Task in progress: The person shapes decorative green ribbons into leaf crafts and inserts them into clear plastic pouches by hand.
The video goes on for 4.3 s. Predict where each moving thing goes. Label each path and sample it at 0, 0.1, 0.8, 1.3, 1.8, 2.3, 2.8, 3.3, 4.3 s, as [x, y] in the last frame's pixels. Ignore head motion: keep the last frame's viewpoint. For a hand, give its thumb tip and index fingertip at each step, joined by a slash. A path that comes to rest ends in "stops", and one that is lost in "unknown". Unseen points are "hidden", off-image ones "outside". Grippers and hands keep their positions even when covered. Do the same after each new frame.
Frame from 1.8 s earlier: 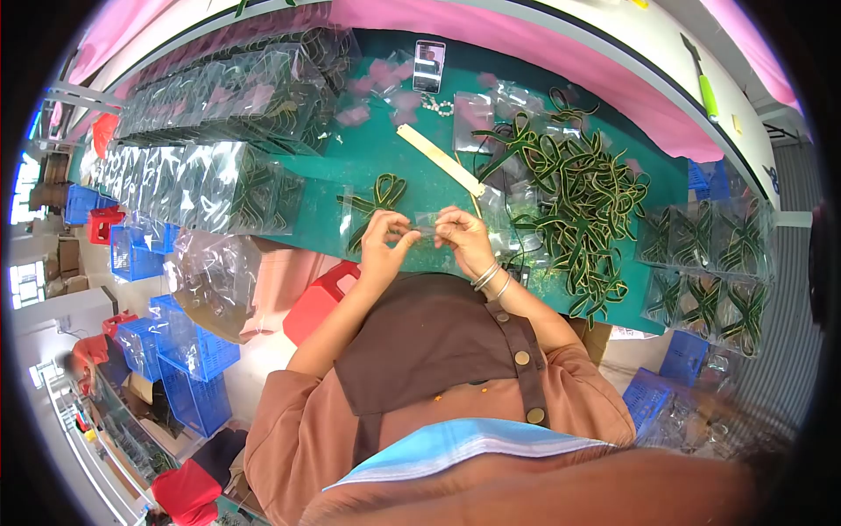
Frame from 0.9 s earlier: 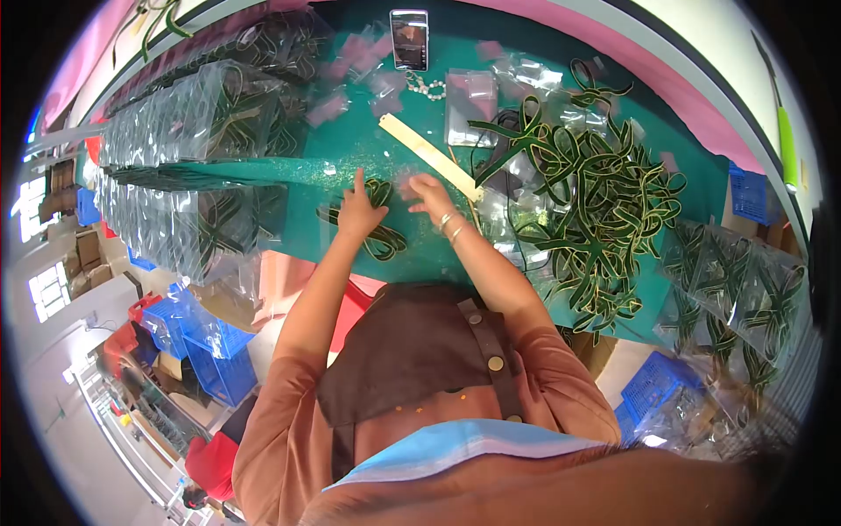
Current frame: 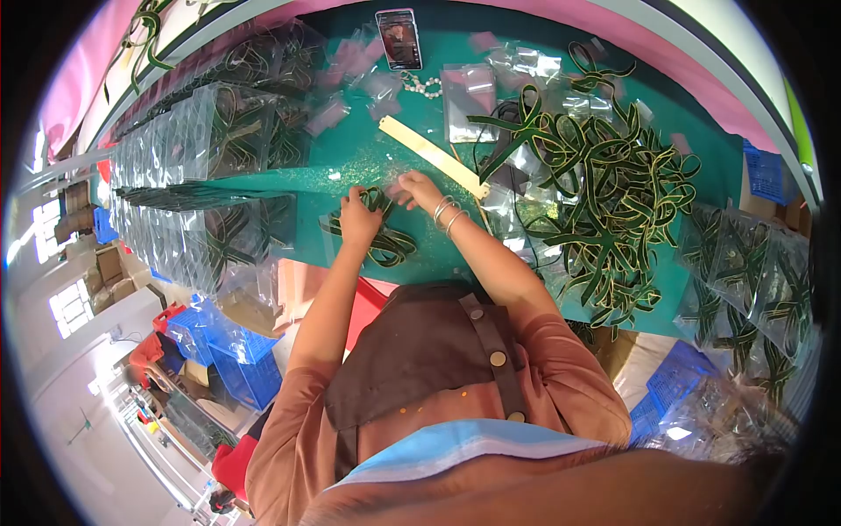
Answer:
small clear pinkish plastic sleeve: [396, 189] [393, 193] [387, 195] [385, 195] [381, 196] [375, 197] [372, 196] [370, 195] hidden
left hand: [388, 210]/[371, 189] [389, 209]/[371, 188] [394, 207]/[368, 188] [386, 205]/[368, 187] [390, 205]/[373, 190] [390, 207]/[372, 190] [389, 202]/[373, 189] [368, 187]/[363, 181] [363, 203]/[354, 190]
right hand: [409, 175]/[407, 184] [404, 179]/[403, 188] [402, 185]/[398, 193] [403, 186]/[398, 193] [392, 186]/[396, 191] [392, 190]/[405, 171] [386, 188]/[392, 182] [383, 194]/[385, 186] [477, 73]/[481, 55]

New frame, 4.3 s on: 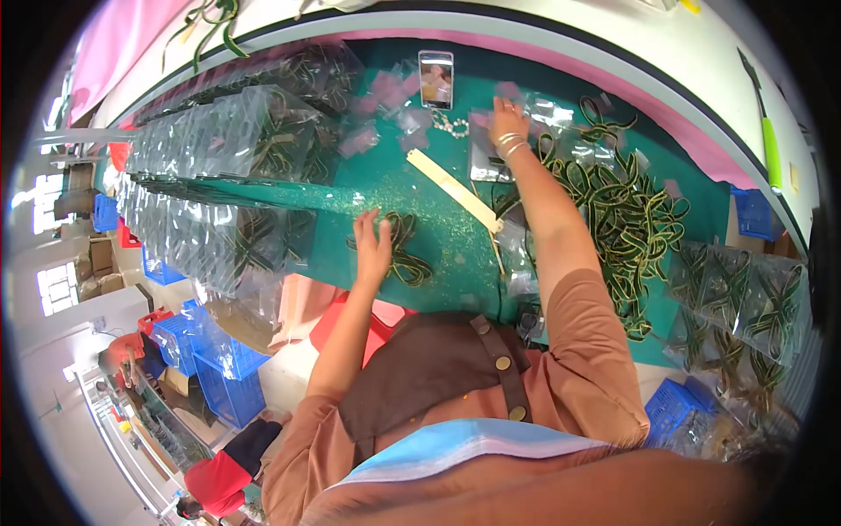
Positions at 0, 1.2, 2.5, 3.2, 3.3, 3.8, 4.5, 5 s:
small clear pinkish plastic sleeve: [507, 95] [402, 314] [447, 325] [434, 277] [432, 278] [435, 275] [430, 273] [428, 269]
left hand: [395, 222]/[386, 210] [408, 308]/[397, 277] [446, 322]/[452, 321] [420, 288]/[418, 275] [418, 286]/[417, 275] [420, 284]/[419, 274] stops
right hand: [503, 118]/[508, 102] [425, 320]/[414, 301] [465, 331]/[464, 328] [452, 286]/[451, 283] [452, 284]/[450, 282] [451, 281]/[450, 279] [446, 281]/[446, 277] [442, 275]/[442, 273]

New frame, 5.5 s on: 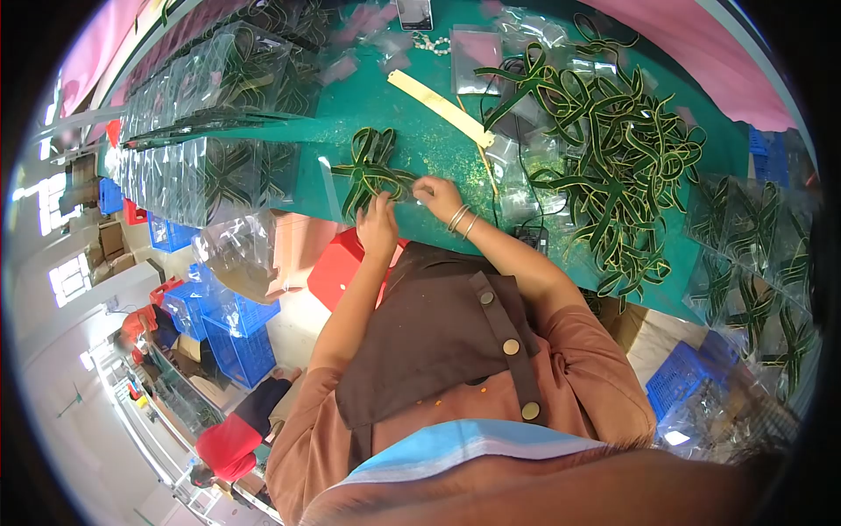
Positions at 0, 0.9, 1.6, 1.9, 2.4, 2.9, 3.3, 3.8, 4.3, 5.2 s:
green ribbon bow with gold edges: [367, 171] [369, 170] [368, 170] [370, 171] [364, 171] [364, 172] [365, 174] [360, 175] [360, 192] [363, 192]
left hand: [400, 202]/[397, 194] [399, 206]/[401, 199] [398, 206]/[400, 199] [399, 209]/[401, 200] [404, 202]/[382, 194] [389, 185]/[385, 183] [396, 187]/[387, 183] [404, 190]/[387, 180] [274, 254]/[269, 249] [271, 262]/[272, 264]
right hand: [427, 193]/[427, 190] [428, 188]/[430, 187] [429, 187]/[430, 188] [423, 188]/[425, 187] [417, 182]/[422, 167] [413, 176]/[414, 162] [396, 161]/[410, 147] [371, 176]/[391, 168] [374, 178]/[392, 167] [390, 172]/[401, 171]

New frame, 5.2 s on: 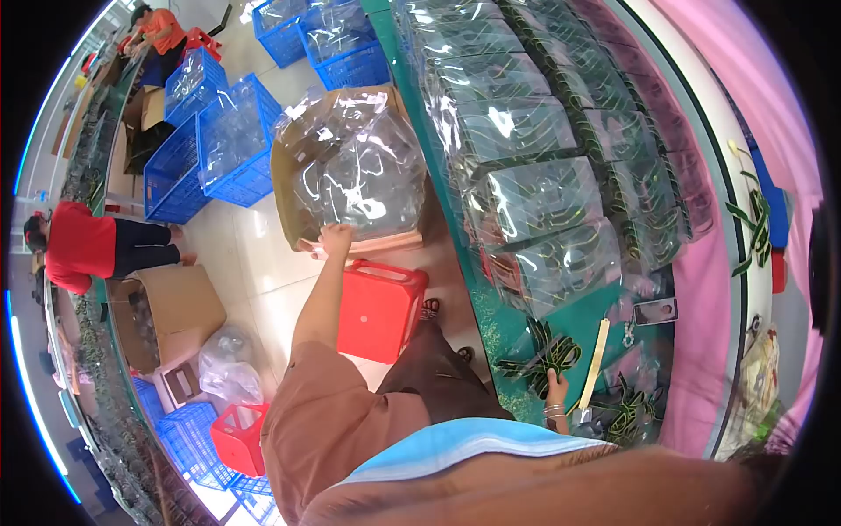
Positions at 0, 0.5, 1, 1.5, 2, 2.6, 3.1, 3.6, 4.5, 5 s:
green ribbon bow with gold edges: [543, 359] [550, 370] [625, 445] [639, 456] [643, 439] [614, 426] [610, 413] [608, 412] [588, 390] [584, 404]
large clear plastic pouch: [355, 210] [435, 356] [572, 409] [578, 425] [576, 402] [576, 407] [575, 413] [571, 404] [581, 420] [580, 406]
left hand: [361, 226]/[354, 223] [415, 383]/[410, 381] [551, 440]/[563, 440] [585, 449]/[584, 433] [562, 416]/[565, 415] [559, 406]/[567, 406] [566, 413]/[567, 409] [577, 398]/[573, 384] [575, 430]/[575, 425] [576, 418]/[596, 404]
right hand: [561, 366]/[559, 368] [568, 382]/[565, 377] [629, 463]/[629, 455] [638, 476]/[635, 469] [639, 460]/[646, 448] [610, 447]/[632, 433] [607, 439]/[625, 422] [602, 435]/[621, 420] [588, 417]/[602, 403] [580, 417]/[597, 397]

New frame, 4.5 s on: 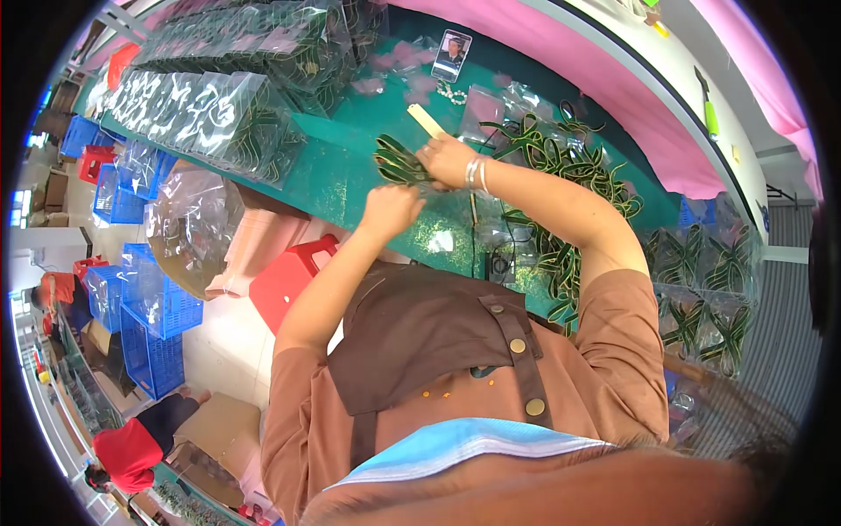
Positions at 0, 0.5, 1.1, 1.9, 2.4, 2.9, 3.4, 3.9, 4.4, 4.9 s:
green ribbon bow with gold edges: [405, 163] [423, 176] [428, 167] [399, 174] [399, 171] [392, 170] stops
large clear plastic pouch: [418, 187] [423, 182] [429, 170] [391, 169] [395, 167] [391, 175] stops
flat pale wooden stick: [438, 135] [438, 135] [451, 141] [434, 132] [509, 105] [413, 171] [417, 180] [415, 177] stops
left hand: [427, 200]/[421, 197] [423, 192]/[429, 164] [414, 198]/[408, 165] [393, 200]/[380, 170] stops
right hand: [448, 182]/[439, 159] [450, 192]/[437, 161] [459, 124]/[459, 119] [445, 138]/[452, 128] [534, 83]/[531, 77] [422, 177]/[415, 163] [428, 186]/[425, 179] [424, 182]/[424, 178] [419, 188]/[419, 184] [418, 184]/[416, 178]

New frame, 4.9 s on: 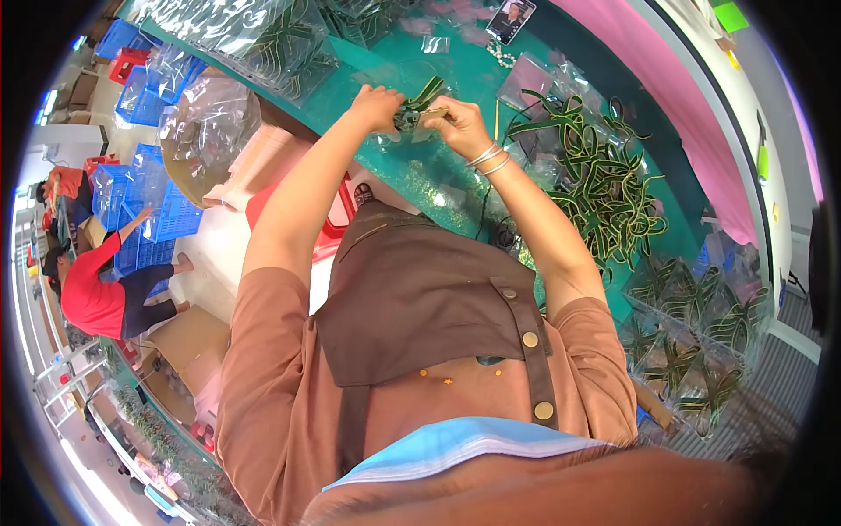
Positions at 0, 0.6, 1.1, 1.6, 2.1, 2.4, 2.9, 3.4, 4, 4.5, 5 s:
green ribbon bow with gold edges: [415, 107] [423, 123] [411, 125] [420, 121] [421, 115] [387, 110] [371, 112] [392, 105] [415, 120] stops
large clear plastic pouch: [414, 110] [423, 123] [411, 124] [420, 119] [419, 114] [385, 107] [369, 108] [386, 103] [407, 113] [410, 116] [413, 116]
flat pale wooden stick: [432, 116] [419, 62] [405, 83] [428, 67] [435, 46] [535, 37] [548, 99] [529, 50] [431, 57] [407, 58] [402, 55]
left hand: [403, 136]/[407, 107] [408, 137]/[409, 108] [406, 132]/[406, 120] [408, 123]/[411, 103] [406, 127]/[408, 103] [379, 140]/[383, 100] [362, 149]/[351, 118] [378, 142]/[379, 101] [408, 147]/[412, 100] [407, 147]/[420, 107] [405, 144]/[417, 106]
right hand: [436, 120]/[436, 113] [434, 58]/[437, 52] [428, 84]/[418, 79] [448, 63]/[434, 60] [444, 43]/[444, 41] [626, 48]/[632, 47] [607, 105]/[609, 104] [574, 72]/[595, 67] [440, 62]/[439, 54] [420, 62]/[420, 53] [417, 60]/[417, 54]

